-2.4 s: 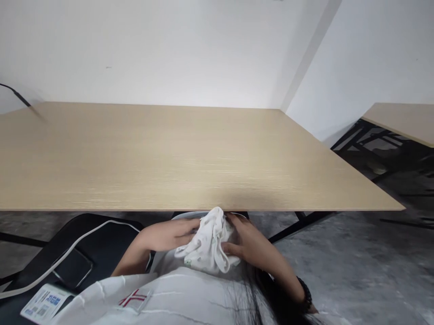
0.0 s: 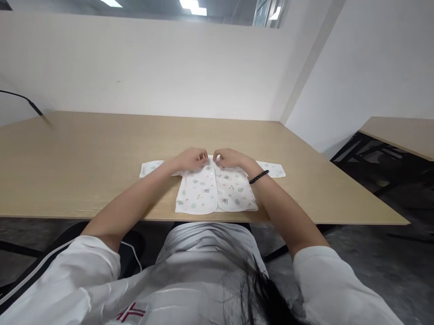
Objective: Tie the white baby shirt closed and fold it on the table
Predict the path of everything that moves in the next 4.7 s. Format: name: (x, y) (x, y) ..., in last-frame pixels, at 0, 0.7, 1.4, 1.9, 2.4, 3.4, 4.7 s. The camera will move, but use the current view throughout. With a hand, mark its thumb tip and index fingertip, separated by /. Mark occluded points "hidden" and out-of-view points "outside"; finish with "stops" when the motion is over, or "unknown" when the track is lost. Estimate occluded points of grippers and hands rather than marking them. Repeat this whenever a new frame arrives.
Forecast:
left hand: (205, 161)/(204, 162) (210, 164)/(209, 166) (210, 166)/(209, 165) (212, 164)/(210, 168) (210, 166)/(208, 169) (209, 167)/(209, 168) (217, 178)/(210, 178)
right hand: (221, 163)/(216, 161) (218, 164)/(214, 165) (213, 165)/(211, 164) (214, 164)/(212, 167) (213, 163)/(211, 167) (214, 167)/(213, 165) (221, 176)/(219, 176)

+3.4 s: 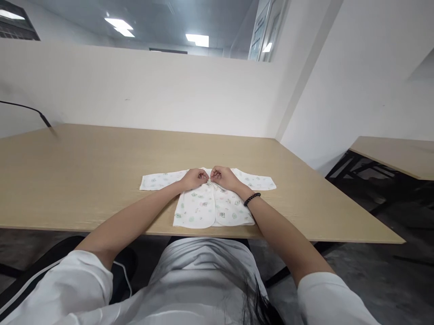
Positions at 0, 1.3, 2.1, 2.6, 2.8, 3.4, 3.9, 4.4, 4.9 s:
left hand: (208, 181)/(208, 182) (216, 192)/(208, 192) (213, 192)/(208, 193) (210, 191)/(209, 193) (210, 191)/(208, 192) (212, 196)/(200, 195) (214, 204)/(211, 201) stops
right hand: (212, 181)/(212, 179) (219, 190)/(218, 190) (217, 191)/(215, 191) (216, 190)/(216, 191) (216, 190)/(215, 191) (210, 203)/(220, 202) (217, 195)/(222, 195) (214, 205)/(221, 203) (216, 207)/(218, 205)

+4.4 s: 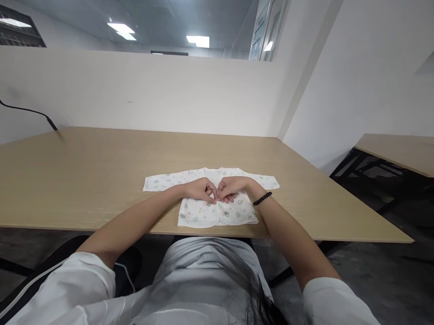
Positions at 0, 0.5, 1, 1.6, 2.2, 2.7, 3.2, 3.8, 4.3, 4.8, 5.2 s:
white patterned baby shirt: (218, 200) (217, 200) (217, 200) (217, 199) (217, 200) (217, 195) (214, 194) (217, 177) (217, 177) (216, 193) (214, 193)
left hand: (217, 205)/(216, 202) (216, 205)/(213, 202) (217, 202)/(210, 203) (214, 203)/(207, 202) (216, 203)/(207, 201) (192, 172)/(187, 170) (161, 175)/(158, 173) (157, 172)/(156, 172) (160, 177)/(156, 176) (154, 169)/(158, 161) (167, 159)/(173, 149)
right hand: (216, 203)/(224, 202) (219, 205)/(220, 203) (217, 207)/(220, 203) (218, 204)/(220, 201) (219, 204)/(219, 201) (240, 177)/(241, 173) (264, 178)/(264, 177) (281, 171)/(281, 171) (275, 181)/(277, 179) (275, 172)/(268, 161) (262, 169)/(249, 149)

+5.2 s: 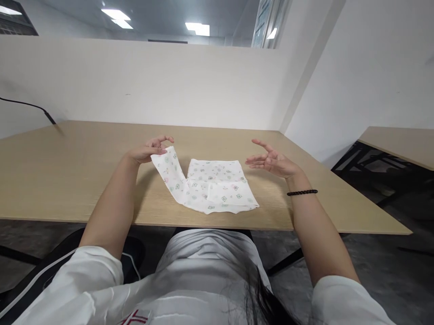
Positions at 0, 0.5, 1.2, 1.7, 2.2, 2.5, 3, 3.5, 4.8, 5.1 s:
white patterned baby shirt: (216, 187) (219, 186) (216, 187) (216, 206) (218, 205) (216, 195) stops
left hand: (168, 153)/(174, 143) (188, 172)/(207, 160) (198, 235)/(206, 197) (181, 225)/(198, 211) (181, 208)/(185, 211) (189, 192)/(181, 177) (189, 192)/(195, 185) (189, 196)/(191, 185) (197, 221)/(184, 193) (192, 227)/(194, 196)
right hand: (264, 163)/(251, 143) (245, 169)/(239, 162) (231, 211)/(226, 198) (256, 233)/(241, 204) (256, 216)/(252, 216) (250, 198)/(250, 191) (252, 201)/(249, 200) (251, 200)/(248, 196) (254, 203)/(251, 191) (242, 225)/(239, 199)

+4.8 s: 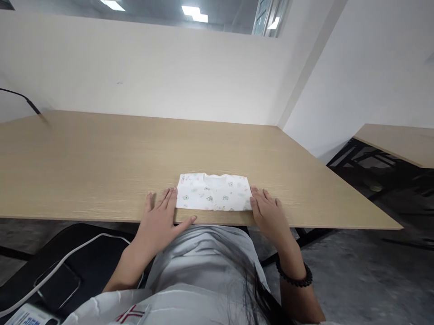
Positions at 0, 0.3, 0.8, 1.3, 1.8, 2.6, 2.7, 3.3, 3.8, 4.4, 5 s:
white patterned baby shirt: (214, 192) (214, 193) (213, 209) (208, 292) (205, 304) (204, 268) (204, 264) (224, 252) (227, 260) (221, 259) (214, 262)
left hand: (193, 219)/(180, 189) (188, 225)/(190, 193) (170, 225)/(181, 218) outside (200, 296)/(201, 298) (194, 223)/(184, 242) (189, 214)/(180, 233) (172, 202)/(168, 215) (211, 252)/(213, 257) (215, 257)/(219, 248) (217, 247)/(218, 243)
right hand: (252, 200)/(249, 188) (239, 223)/(236, 196) (254, 226)/(243, 222) outside (214, 297)/(201, 282) (253, 263)/(248, 265) (262, 265)/(258, 269) (289, 216)/(281, 227) (248, 219)/(250, 211) (238, 214)/(238, 219) (232, 280)/(233, 286)

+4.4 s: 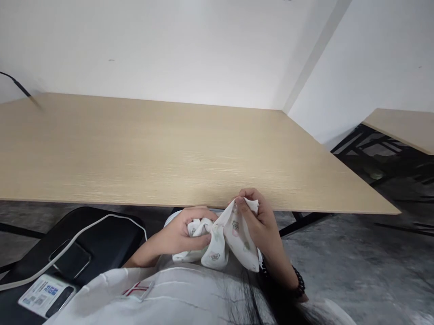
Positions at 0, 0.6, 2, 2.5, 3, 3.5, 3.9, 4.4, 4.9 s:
white patterned baby shirt: (220, 239) (214, 242) (229, 251) (234, 235) (212, 168) (212, 170) stops
left hand: (215, 237)/(219, 229) (217, 228)/(218, 225) (199, 209)/(209, 191) (192, 193)/(185, 200) (193, 130)/(181, 137) (158, 152)/(147, 146) (199, 141)/(196, 143) (208, 155)/(207, 158) (209, 157)/(206, 159)
right hand: (239, 198)/(239, 203) (231, 257)/(232, 263) (255, 225)/(250, 227) (281, 204)/(273, 204) (236, 128)/(248, 135) (250, 150)/(251, 150) (224, 165)/(234, 159) (227, 154)/(230, 155) (213, 153)/(215, 155)

